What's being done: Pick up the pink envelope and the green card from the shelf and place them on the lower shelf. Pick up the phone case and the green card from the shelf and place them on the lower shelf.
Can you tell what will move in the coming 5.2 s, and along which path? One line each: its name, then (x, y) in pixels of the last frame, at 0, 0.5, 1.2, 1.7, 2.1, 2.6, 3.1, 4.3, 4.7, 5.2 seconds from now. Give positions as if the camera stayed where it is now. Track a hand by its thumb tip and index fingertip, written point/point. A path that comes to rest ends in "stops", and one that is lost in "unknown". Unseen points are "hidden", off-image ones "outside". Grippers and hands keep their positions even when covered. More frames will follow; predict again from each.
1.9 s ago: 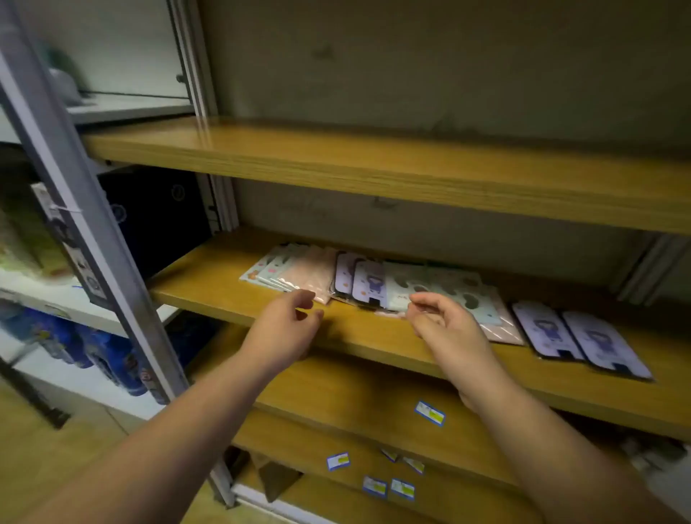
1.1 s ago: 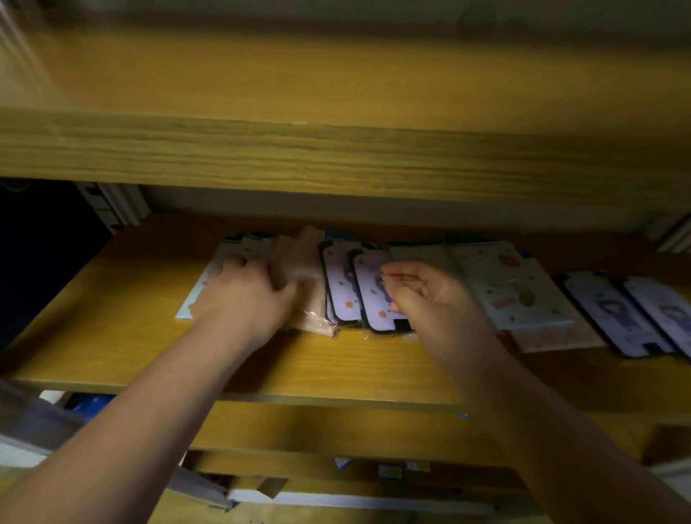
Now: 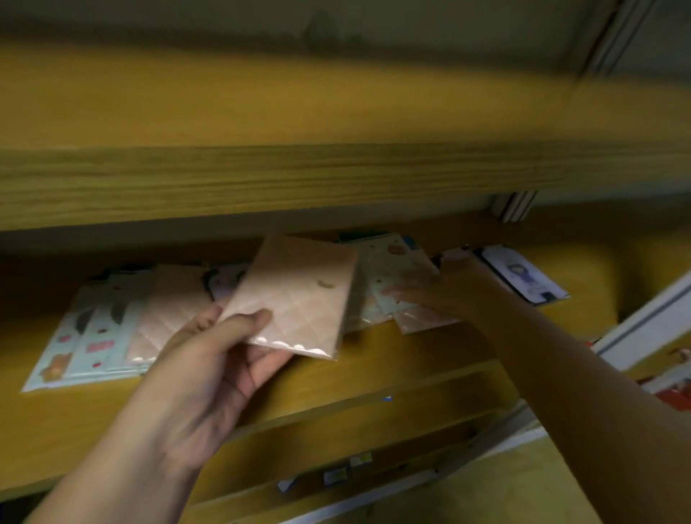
pink quilted envelope: (294, 294) (347, 321) outside outside outside (644, 254) (666, 254) (652, 247) stops
green footprint card with red bear: (397, 270) (419, 266) outside outside outside outside outside hidden hidden hidden
left hand: (266, 322)/(270, 296) (335, 367)/(338, 335) outside outside outside outside/(683, 237) outside outside outside (501, 414)/(440, 371)
right hand: (392, 286)/(438, 282) (457, 267)/(453, 273) outside outside outside outside outside outside outside (514, 344)/(484, 313)

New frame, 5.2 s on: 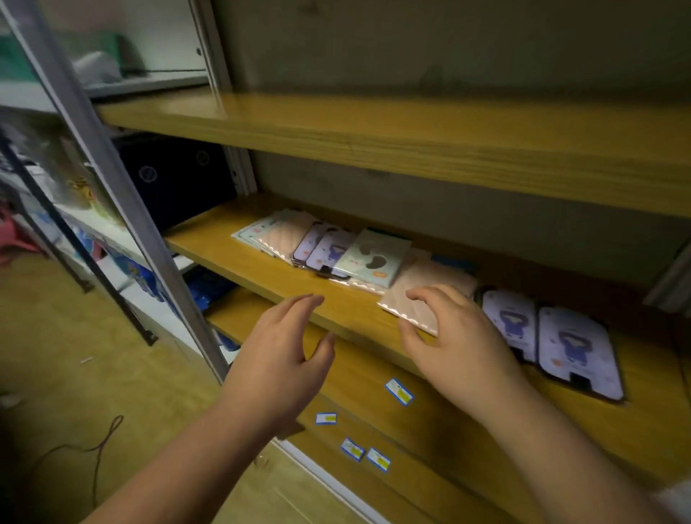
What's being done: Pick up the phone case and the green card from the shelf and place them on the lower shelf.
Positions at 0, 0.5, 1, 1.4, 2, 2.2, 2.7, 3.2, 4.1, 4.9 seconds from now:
purple cartoon phone case: (331, 251) (331, 251) (292, 232) (299, 226) (305, 226) (321, 241) (449, 418) hidden outside hidden
green footprint card with white bear: (373, 258) (373, 258) (373, 258) (370, 255) (373, 264) (421, 275) outside hidden outside outside
left hand: (336, 332)/(323, 286) (329, 257)/(316, 246) (285, 231)/(286, 229) (286, 235)/(291, 230) (297, 240)/(299, 228) (310, 260)/(311, 241) (423, 448)/(443, 415) outside outside unknown
right hand: (403, 321)/(404, 293) (372, 283)/(378, 264) (378, 270)/(391, 274) (332, 258)/(400, 250) (378, 261)/(382, 267) (429, 288)/(428, 284) outside unknown

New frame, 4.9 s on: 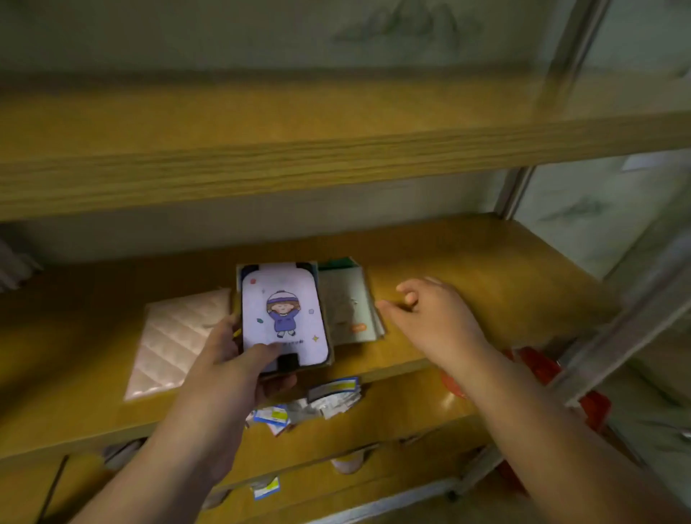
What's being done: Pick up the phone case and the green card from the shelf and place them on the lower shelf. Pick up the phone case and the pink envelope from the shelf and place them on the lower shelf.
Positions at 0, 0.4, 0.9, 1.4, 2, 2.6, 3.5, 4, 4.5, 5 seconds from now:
purple cartoon phone case: (283, 316) (426, 299) (471, 286) (486, 287) stops
left hand: (278, 344)/(272, 310) (443, 311)/(428, 287) (500, 289)/(491, 269) (339, 338)/(317, 290) outside unknown
right hand: (378, 298)/(395, 286) (528, 317)/(534, 277) (560, 316)/(559, 274) (417, 303)/(412, 264) outside outside outside outside outside outside

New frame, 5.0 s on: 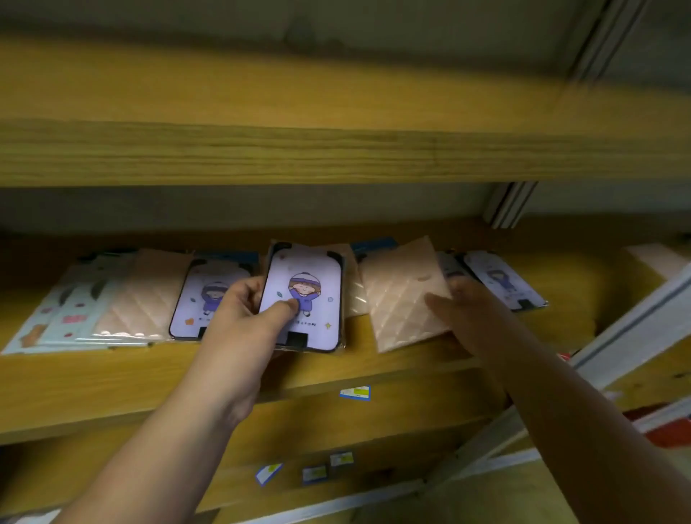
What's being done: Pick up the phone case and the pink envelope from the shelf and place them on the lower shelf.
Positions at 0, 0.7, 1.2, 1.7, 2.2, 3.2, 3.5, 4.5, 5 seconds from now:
purple cartoon phone case: (304, 297) (654, 433) outside outside outside outside outside outside hidden
pink quilted envelope: (406, 294) outside outside outside (678, 266) stops
left hand: (295, 300)/(284, 282) (595, 427)/(576, 394) outside outside outside outside outside outside outside
right hand: (424, 290)/(431, 296) outside outside outside outside outside outside outside outside

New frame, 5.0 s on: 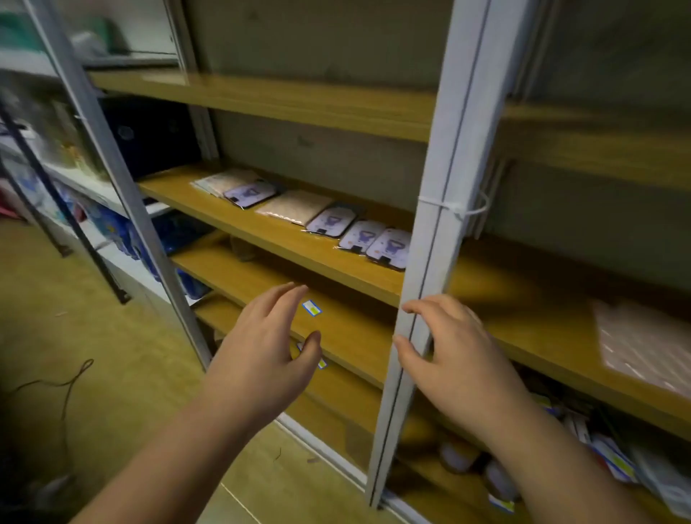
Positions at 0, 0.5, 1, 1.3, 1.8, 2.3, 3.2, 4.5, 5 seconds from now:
purple cartoon phone case: (252, 192) (252, 192) (252, 192) (252, 192) (247, 190) (232, 183) (226, 181) (383, 341) (576, 361)
pink quilted envelope: (301, 206) (301, 206) (301, 206) (301, 206) (301, 206) (301, 206) (294, 207) (504, 406) outside
left hand: (322, 332)/(306, 282) (253, 256)/(245, 221) (218, 206)/(215, 186) (228, 186)/(230, 181) (244, 197)/(235, 176) (219, 173)/(227, 174) (218, 181)/(223, 179) (368, 337)/(375, 331) (556, 357)/(556, 345)
right hand: (394, 333)/(398, 299) (289, 243)/(296, 224) (251, 208)/(259, 197) (241, 201)/(251, 193) (247, 199)/(263, 191) (279, 205)/(305, 213) (263, 203)/(295, 206) (546, 447)/(548, 422) outside

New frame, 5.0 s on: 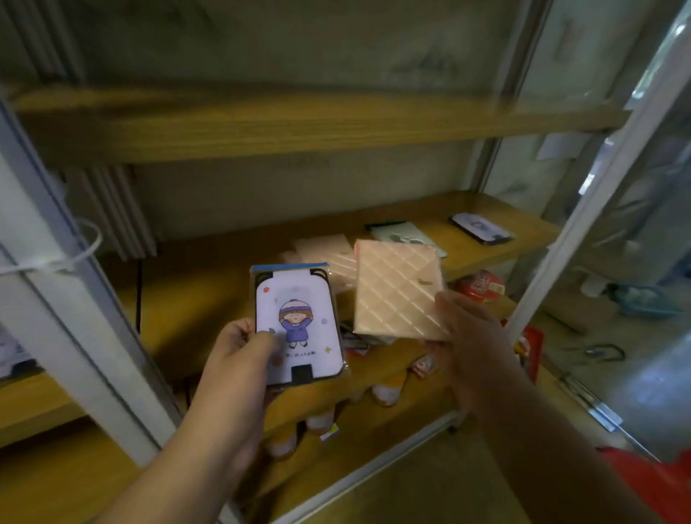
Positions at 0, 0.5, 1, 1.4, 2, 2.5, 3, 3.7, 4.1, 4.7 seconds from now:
purple cartoon phone case: (297, 325) (289, 260) (360, 241) (466, 218) (492, 216) (506, 206) hidden hidden hidden hidden
pink quilted envelope: (399, 290) (332, 260) (300, 264) (300, 264) (300, 264) (300, 264) (300, 264) (300, 264) hidden hidden
left hand: (284, 332)/(278, 320) (277, 274)/(272, 269) (345, 258)/(338, 250) (448, 231)/(439, 221) (475, 217)/(459, 218) (462, 234)/(445, 212) (365, 308)/(325, 279) outside outside outside
right hand: (434, 297)/(425, 294) (342, 247)/(345, 248) (408, 244)/(407, 234) (512, 231)/(508, 216) (550, 228)/(540, 214) (486, 224)/(473, 211) (391, 278)/(372, 259) outside outside outside

